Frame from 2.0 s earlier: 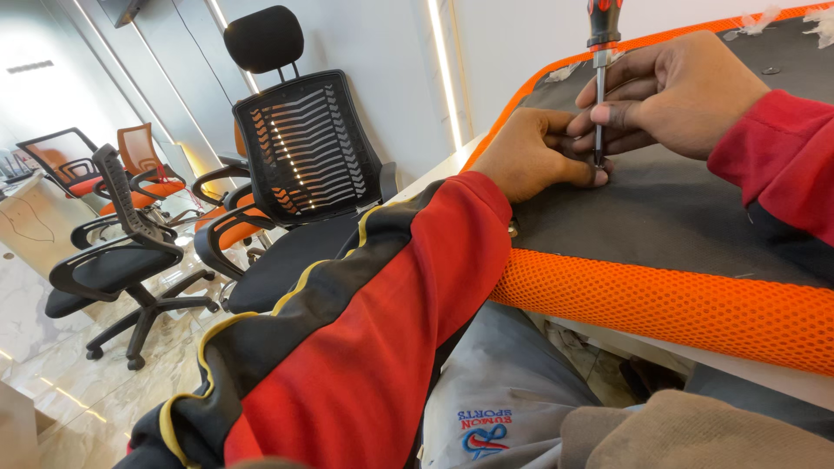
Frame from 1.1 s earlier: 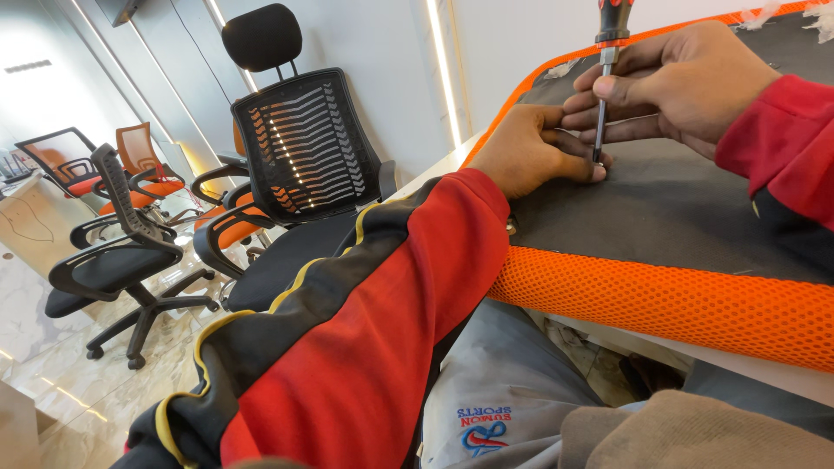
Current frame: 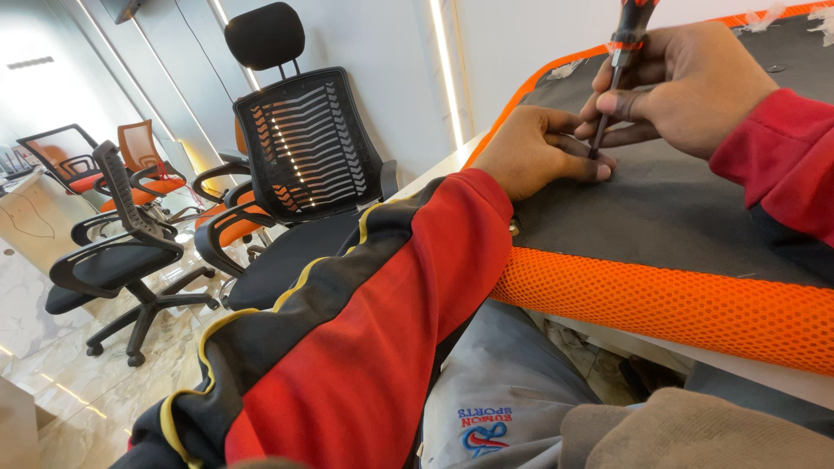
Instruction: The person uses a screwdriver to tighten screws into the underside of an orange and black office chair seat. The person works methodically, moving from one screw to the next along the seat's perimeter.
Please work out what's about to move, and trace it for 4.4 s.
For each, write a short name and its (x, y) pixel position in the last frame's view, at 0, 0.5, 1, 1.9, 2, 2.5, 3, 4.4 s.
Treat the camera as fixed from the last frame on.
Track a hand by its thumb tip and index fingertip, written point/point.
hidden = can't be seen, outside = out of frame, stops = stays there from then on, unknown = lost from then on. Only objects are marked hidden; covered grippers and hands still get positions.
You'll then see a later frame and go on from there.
right hand: (611, 94)/(602, 94) (613, 93)/(606, 91) (596, 102)/(597, 92) (600, 104)/(601, 92) (599, 96)/(600, 86) (608, 92)/(594, 84) (606, 104)/(607, 92) (612, 83)/(608, 82)

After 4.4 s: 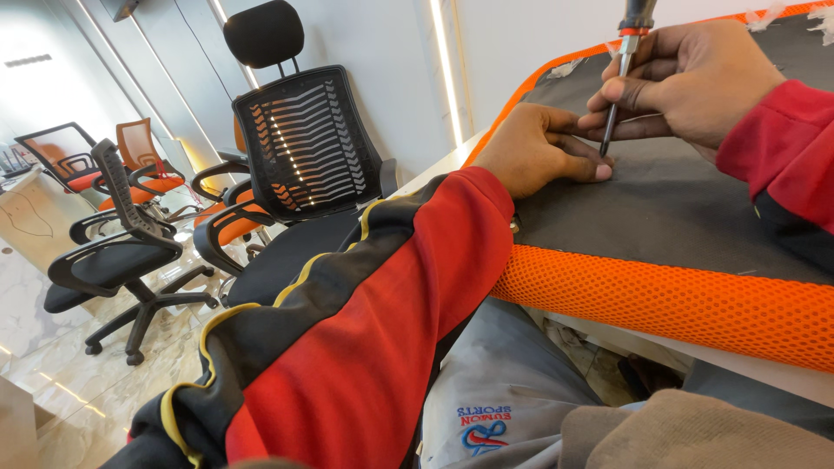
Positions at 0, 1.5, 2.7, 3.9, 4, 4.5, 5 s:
red and black screwdriver: (631, 43) (606, 64) (608, 67) (622, 69) (622, 67) (615, 71) (604, 71)
left hand: (602, 171)/(607, 139) (602, 171)/(605, 142) (599, 174)/(598, 147) (584, 166)/(590, 131) (584, 163)/(593, 130) (565, 162)/(586, 124) (558, 73)/(578, 87)
right hand: (613, 81)/(608, 80) (593, 97)/(577, 91) (602, 107)/(610, 92) (607, 91)/(602, 94) (609, 101)/(591, 93) (601, 127)/(600, 119) (594, 139)/(589, 139)

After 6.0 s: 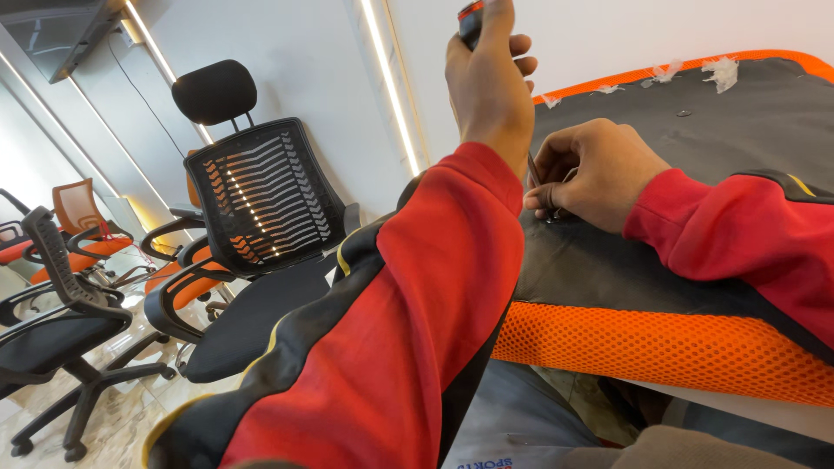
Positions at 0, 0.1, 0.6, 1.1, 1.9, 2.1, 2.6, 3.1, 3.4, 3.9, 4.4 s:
red and black screwdriver: (508, 111) (515, 103) (489, 125) (493, 135) (496, 143) (494, 132) (541, 105) (575, 106) (603, 96) (608, 83) (547, 103)
orange and black chair seat: (655, 208) (655, 208) (655, 208) (655, 208) (655, 208) (655, 208) (655, 208) (673, 203) (707, 190) (735, 189) (737, 181)
small silver screw: (549, 219) (548, 218) (557, 216) (560, 221) (562, 223) (560, 221) (556, 218) (563, 214) (587, 199) hidden hidden
small silver screw: (474, 272) (474, 272) (474, 272) (474, 272) (474, 272) (474, 272) (474, 272) (474, 272) (474, 272) (474, 272) (531, 219)
left hand: outside/(508, 25) outside/(523, 26) (421, 32)/(452, 71) (440, 18)/(463, 30) (512, 121)/(512, 139) (502, 111)/(521, 113) (547, 125)/(556, 115) (506, 237)/(485, 220) (528, 218)/(500, 201) (529, 210)/(531, 196) (518, 221)/(522, 219)
right hand: (529, 197)/(546, 189) (530, 200)/(547, 191) (537, 205)/(535, 195) (557, 196)/(548, 194) (625, 158)/(608, 182) (577, 170)/(564, 173) (542, 169)/(553, 183) (555, 181)/(564, 176) (586, 170)/(589, 168) (567, 152)/(566, 150) (524, 186)/(531, 180)

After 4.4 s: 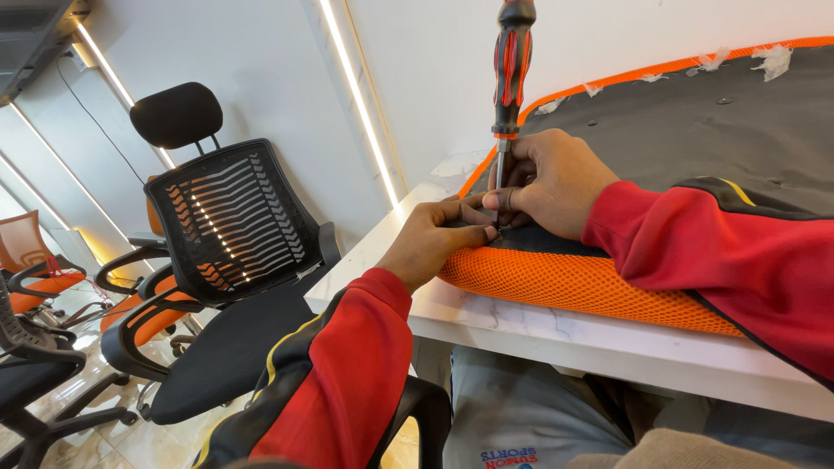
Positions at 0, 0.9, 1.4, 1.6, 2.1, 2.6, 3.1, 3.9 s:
red and black screwdriver: (507, 117) (450, 132) (471, 124) (483, 122) (474, 125) (469, 125) stops
left hand: (488, 233)/(492, 231) (455, 191)/(473, 148) (482, 155)/(498, 153) (479, 158)/(499, 150) (483, 166)/(495, 151) (475, 170)/(484, 154) (474, 168)/(486, 166) (481, 166)/(503, 161)
right hand: (491, 199)/(498, 192) (486, 211)/(473, 209) (486, 197)/(479, 181) (485, 190)/(469, 185) (482, 202)/(464, 188) (481, 201)/(463, 185) (488, 203)/(465, 182) (477, 213)/(466, 188)

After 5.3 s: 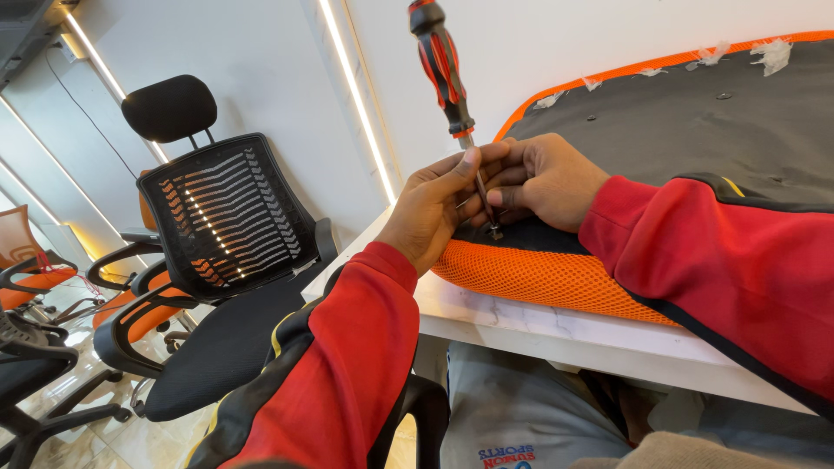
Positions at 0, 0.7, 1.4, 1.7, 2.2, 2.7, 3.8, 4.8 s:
red and black screwdriver: (457, 116) (464, 112) (465, 110) (469, 109) (467, 109) (441, 118) (503, 107) (457, 107)
left hand: (469, 150)/(499, 153) (474, 150)/(504, 152) (478, 152)/(496, 155) (475, 154)/(497, 146) (476, 156)/(495, 149) (463, 149)/(494, 155) (497, 162)/(517, 153) (470, 152)/(489, 145)
right hand: (488, 192)/(464, 170) (480, 199)/(470, 184) (486, 194)/(476, 175) (483, 190)/(467, 179) (485, 193)/(468, 181) (486, 193)/(464, 187) (485, 197)/(469, 176) (476, 201)/(474, 186)

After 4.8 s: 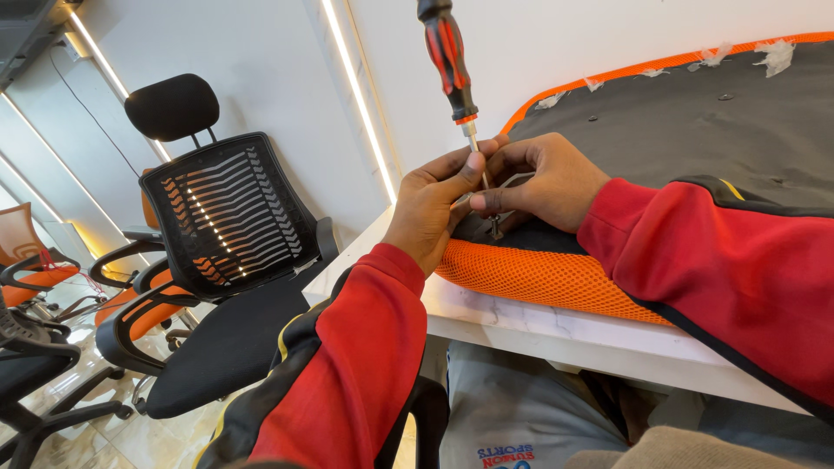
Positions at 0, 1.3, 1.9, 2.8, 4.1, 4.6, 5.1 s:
red and black screwdriver: (463, 107) (469, 103) (465, 103) (478, 98) (470, 97) (495, 92) (485, 94)
left hand: (475, 152)/(494, 145) (475, 149)/(492, 143) (472, 139)/(497, 143) (484, 142)/(497, 143) (489, 150)/(487, 150) (475, 141)/(495, 145) (479, 143)/(502, 129)
right hand: (480, 200)/(478, 186) (488, 182)/(479, 179) (487, 185)/(470, 176) stops

